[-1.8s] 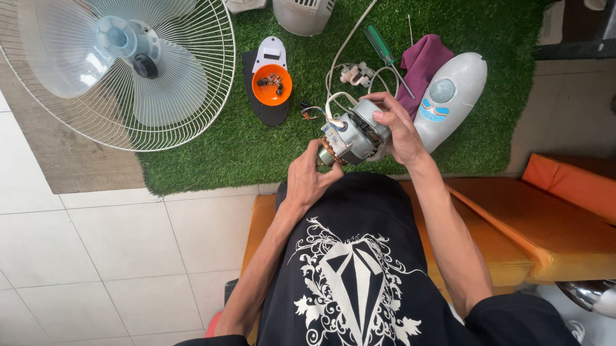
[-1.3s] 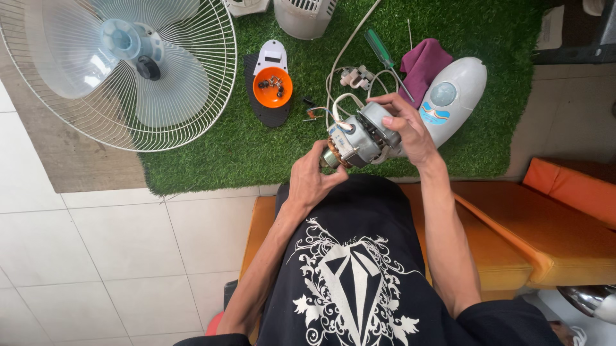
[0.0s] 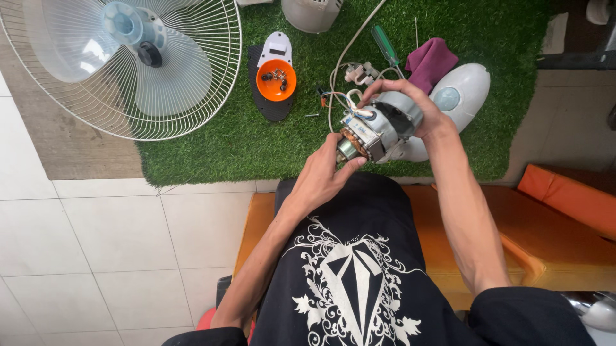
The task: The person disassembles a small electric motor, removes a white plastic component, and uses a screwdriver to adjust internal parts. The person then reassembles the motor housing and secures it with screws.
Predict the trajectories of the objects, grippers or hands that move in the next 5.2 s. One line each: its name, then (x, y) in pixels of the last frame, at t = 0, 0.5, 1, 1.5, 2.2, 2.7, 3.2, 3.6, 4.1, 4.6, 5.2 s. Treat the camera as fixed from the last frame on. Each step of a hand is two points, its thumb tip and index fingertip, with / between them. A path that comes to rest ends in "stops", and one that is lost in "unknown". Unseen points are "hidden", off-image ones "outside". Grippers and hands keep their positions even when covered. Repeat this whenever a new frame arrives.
gray metal electric motor: (381, 126) (385, 123) (390, 126) (364, 131) (334, 144) (332, 143) (331, 131) (331, 132) (331, 134) (332, 129) (339, 128)
left hand: (364, 160)/(344, 140) (373, 156)/(349, 140) (377, 162)/(355, 141) (344, 163)/(333, 135) (337, 157)/(318, 121) (336, 154)/(315, 121) (348, 126)/(313, 112) (348, 128)/(315, 115) (349, 129)/(318, 115) (347, 122)/(319, 111) (314, 139)/(308, 129)
right hand: (388, 82)/(367, 97) (388, 79)/(368, 96) (392, 83)/(373, 102) (387, 93)/(365, 85) (339, 138)/(359, 111) (344, 113)/(331, 119) (354, 106)/(337, 117) (355, 109)/(333, 115) (354, 114)/(338, 119) (353, 106)/(344, 110) (362, 91)/(342, 104)

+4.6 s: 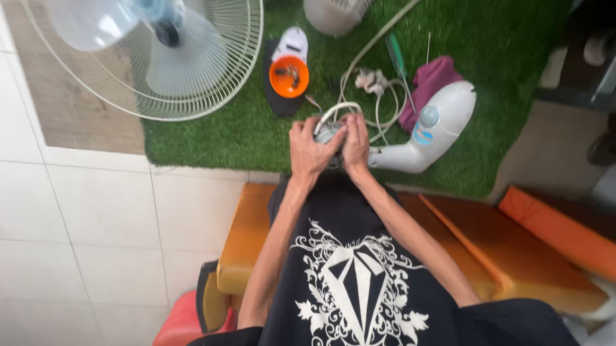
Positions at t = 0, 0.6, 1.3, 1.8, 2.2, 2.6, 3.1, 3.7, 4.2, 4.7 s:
white plastic fan neck housing: (436, 127) (436, 127) (436, 127) (436, 127) (436, 127) (436, 127) (420, 130) (412, 129) (412, 137) (411, 136)
left hand: (346, 131)/(320, 117) (312, 143)/(307, 132) (314, 139)/(311, 133) (315, 138)/(312, 138) (317, 140)/(313, 139) (316, 145)/(311, 142) (319, 159)/(300, 117) (314, 154)/(298, 114) (315, 155)/(300, 118) (317, 154)/(303, 118)
right hand: (353, 116)/(344, 120) (362, 104)/(342, 114) (357, 120)/(342, 118) (338, 141)/(343, 134) (337, 144)/(343, 136) (338, 143)/(344, 135) (320, 146)/(344, 117) (313, 129)/(351, 119) (324, 111)/(357, 122) (317, 137)/(346, 111)

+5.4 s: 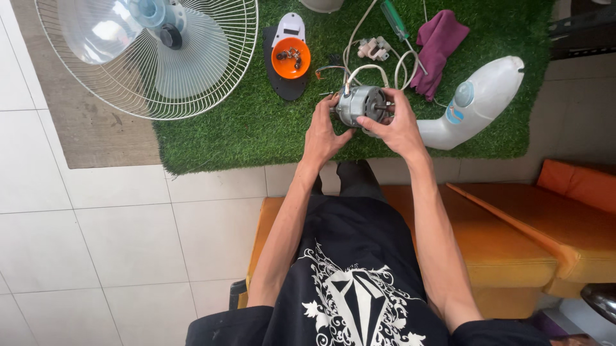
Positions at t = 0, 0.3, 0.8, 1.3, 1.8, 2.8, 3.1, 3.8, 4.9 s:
white plastic fan neck housing: (476, 102) (475, 116) (463, 121) (452, 78) (460, 76) stops
small white plastic gearbox: (373, 48) (373, 48) (373, 48) (373, 48) (373, 48) (404, 89) (401, 98) (400, 95) (375, 107)
left hand: (353, 131)/(334, 100) (370, 120)/(335, 96) (363, 122)/(331, 96) (358, 114)/(340, 93) (355, 109)/(342, 96) (361, 102)/(345, 94) (360, 96)/(345, 91) stops
right hand: (361, 122)/(382, 93) (365, 135)/(379, 90) (371, 143)/(390, 103) (396, 140)/(391, 110) (372, 63)/(381, 28) (421, 79)/(400, 74) (415, 95)/(405, 80) (387, 114)/(411, 75) (376, 122)/(376, 106)

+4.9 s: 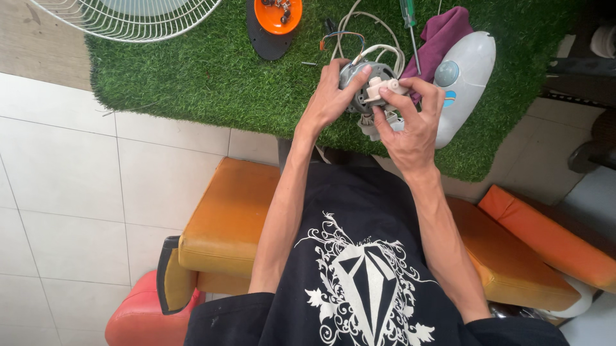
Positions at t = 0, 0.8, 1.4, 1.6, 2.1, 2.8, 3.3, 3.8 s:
left hand: (364, 72)/(347, 64) (360, 85)/(346, 64) (358, 89)/(344, 65) (358, 90)/(345, 65) (357, 90)/(345, 67) (390, 112)/(348, 60) (395, 115)/(355, 60) (397, 114)/(356, 58)
right hand: (377, 110)/(384, 91) (368, 102)/(407, 82) (364, 115)/(402, 103) (366, 114)/(414, 90) (374, 116)/(402, 80) (377, 118)/(401, 75) (385, 12)/(384, 0) (370, 7)/outside

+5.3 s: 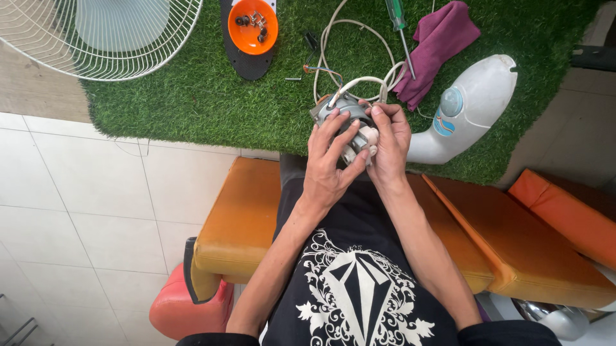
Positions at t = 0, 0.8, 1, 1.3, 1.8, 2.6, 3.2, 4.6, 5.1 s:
small metal screw: hidden hidden hidden hidden hidden hidden hidden (264, 38) (362, 120)
left hand: (367, 155)/(357, 124) (359, 163)/(357, 125) (352, 160)/(354, 126) (351, 160)/(351, 126) (350, 159)/(349, 125) (349, 158)/(347, 123) (350, 153)/(346, 119) (350, 158)/(347, 126) (345, 164)/(347, 130)
right hand: (379, 110)/(377, 110) (377, 109)/(375, 106) (377, 108)/(375, 107) (378, 108)/(375, 107) (372, 119)/(370, 112) (362, 117)/(359, 112) (281, 35)/(279, 27) (267, 30)/(267, 19) (367, 119)/(370, 112)

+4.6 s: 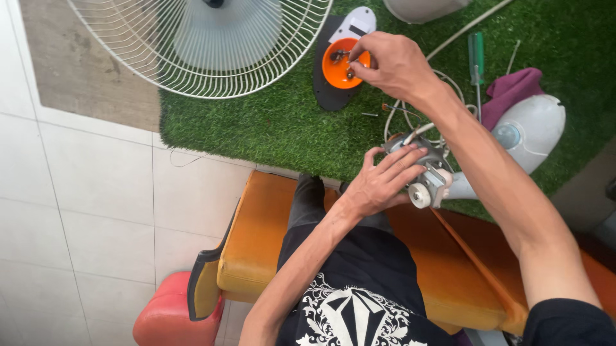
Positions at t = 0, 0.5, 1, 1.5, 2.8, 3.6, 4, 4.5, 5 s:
small white plastic gearbox: (429, 187) (424, 191) (423, 194) (423, 194) (419, 193) stops
small metal screw: (349, 72) (440, 167) (430, 172) (428, 171) (423, 167) (424, 168) (426, 169) (424, 170) (431, 168)
left hand: (413, 197)/(421, 169) (406, 201)/(419, 172) (403, 205)/(419, 173) (404, 205)/(417, 172) (403, 203)/(416, 173) stops
right hand: (355, 66)/(357, 55) (448, 169)/(448, 160) (440, 172)/(436, 161) (436, 172)/(434, 165) (428, 167)/(435, 172) (433, 171)/(431, 164) (433, 170)/(436, 170) (430, 172)/(427, 169) (440, 169)/(438, 163)

